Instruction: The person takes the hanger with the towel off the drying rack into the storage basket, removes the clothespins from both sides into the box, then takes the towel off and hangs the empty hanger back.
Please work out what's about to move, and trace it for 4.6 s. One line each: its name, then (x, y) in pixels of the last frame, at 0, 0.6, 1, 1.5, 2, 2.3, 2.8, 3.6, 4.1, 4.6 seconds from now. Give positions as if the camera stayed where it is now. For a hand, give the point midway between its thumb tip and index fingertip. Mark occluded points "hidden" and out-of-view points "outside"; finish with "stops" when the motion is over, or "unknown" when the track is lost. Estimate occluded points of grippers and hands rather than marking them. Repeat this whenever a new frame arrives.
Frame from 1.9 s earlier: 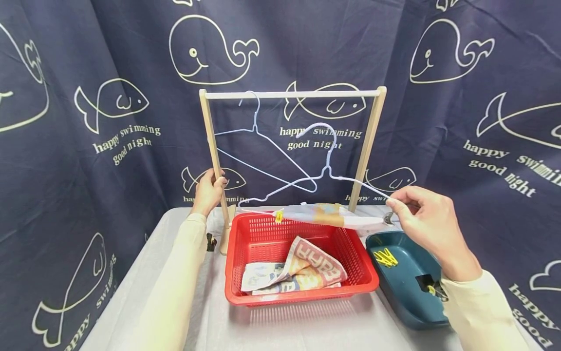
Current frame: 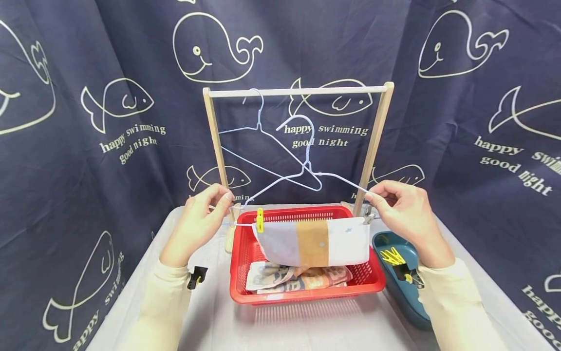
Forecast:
light blue wire hanger: (307, 172) (301, 176) (299, 178) (298, 178) (297, 178) (295, 177) stops
gray clothespin: (367, 214) (361, 216) (359, 218) (357, 218) (354, 216) (354, 215) (352, 213) (352, 211) (352, 213) (354, 215)
left hand: (237, 198) (249, 211) (248, 211) (247, 211) stops
right hand: (374, 196) (366, 199) (363, 201) (362, 201) (383, 194) (376, 202) (363, 210) (357, 216) stops

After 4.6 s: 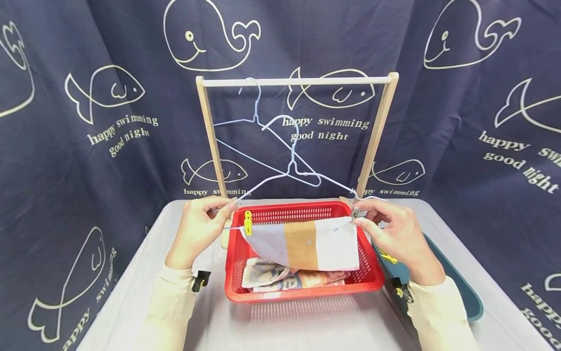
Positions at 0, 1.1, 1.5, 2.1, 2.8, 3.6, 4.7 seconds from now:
gray clothespin: (355, 214) (354, 213) (356, 213) (359, 213) (362, 213) (372, 207) (425, 214)
right hand: (361, 217) (361, 216) (364, 216) (365, 213) (372, 212) (379, 209) (433, 210)

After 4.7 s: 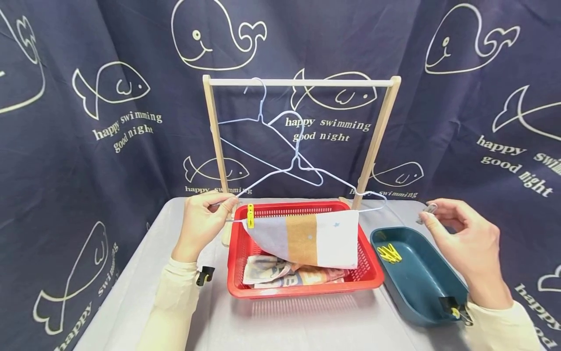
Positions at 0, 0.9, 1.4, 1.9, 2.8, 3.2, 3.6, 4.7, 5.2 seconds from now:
gray, ochre and white striped towel: (302, 239) (302, 239) (302, 239) (302, 240) (302, 240) (302, 239) (302, 240) (304, 247) (300, 250)
gray clothespin: (427, 214) (410, 231) (409, 234) (407, 270) stops
right hand: (433, 211) (412, 233) (411, 236) (413, 235) (419, 213) (399, 202) (358, 201) (272, 209) (254, 211)

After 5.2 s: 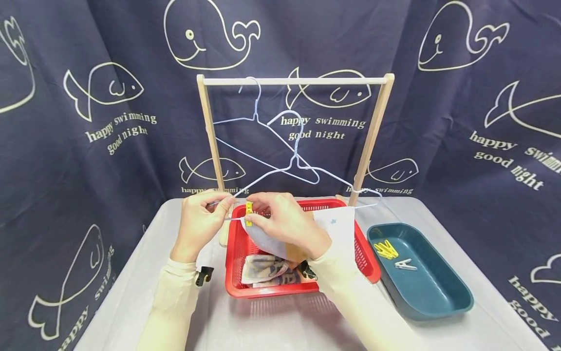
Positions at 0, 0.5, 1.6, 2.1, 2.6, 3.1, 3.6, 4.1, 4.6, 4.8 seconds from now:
gray, ochre and white striped towel: (298, 249) (295, 250) (295, 250) (294, 252) (294, 252) (297, 249) (300, 246) (300, 238) stops
yellow clothespin: (249, 214) (249, 215) (251, 216) (251, 216) (251, 214) (259, 203) (276, 200) (325, 188) (388, 191) (397, 204)
right hand: (251, 210) (251, 211) (255, 211) (254, 211) (254, 208) (263, 202) (278, 198) (331, 187) (395, 190) (404, 201)

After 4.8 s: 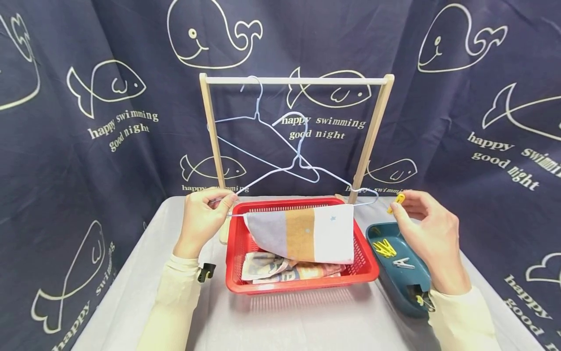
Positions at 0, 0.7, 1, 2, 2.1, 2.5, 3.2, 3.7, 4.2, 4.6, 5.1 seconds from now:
light blue wire hanger: (297, 165) (297, 164) (297, 163) (294, 162) (294, 161) (289, 159) (286, 157) (283, 157) (277, 155) stops
gray, ochre and white striped towel: (301, 234) (300, 232) (300, 232) (300, 231) (300, 230) (298, 227) (295, 226) (293, 225) (289, 222) stops
yellow clothespin: (396, 203) (402, 237) hidden hidden hidden hidden hidden hidden hidden hidden hidden
left hand: (239, 196) (239, 195) (238, 195) (238, 195) (237, 195) (233, 193) (232, 193) (230, 192) (225, 191) stops
right hand: (403, 200) (406, 239) (406, 241) (397, 227) (390, 225) (363, 210) (347, 205) (331, 210) (320, 209) (320, 213) (323, 226)

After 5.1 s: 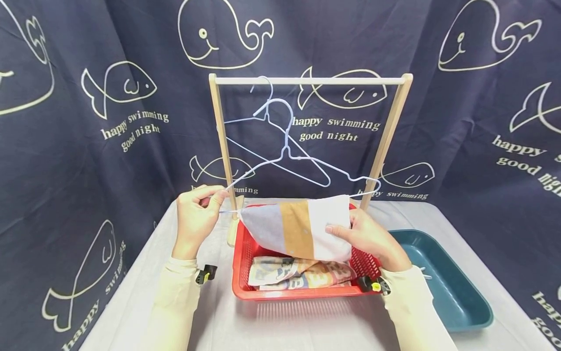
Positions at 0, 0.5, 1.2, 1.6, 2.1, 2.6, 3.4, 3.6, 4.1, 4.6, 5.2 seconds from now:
gray, ochre and white striped towel: (298, 228) (297, 230) (298, 230) (300, 235) (300, 233) (299, 234) (297, 240) stops
right hand: (333, 232) (335, 239) (335, 240) (341, 218) (336, 218) (334, 228) (335, 248) (336, 248) (333, 226) (331, 219) (335, 230)

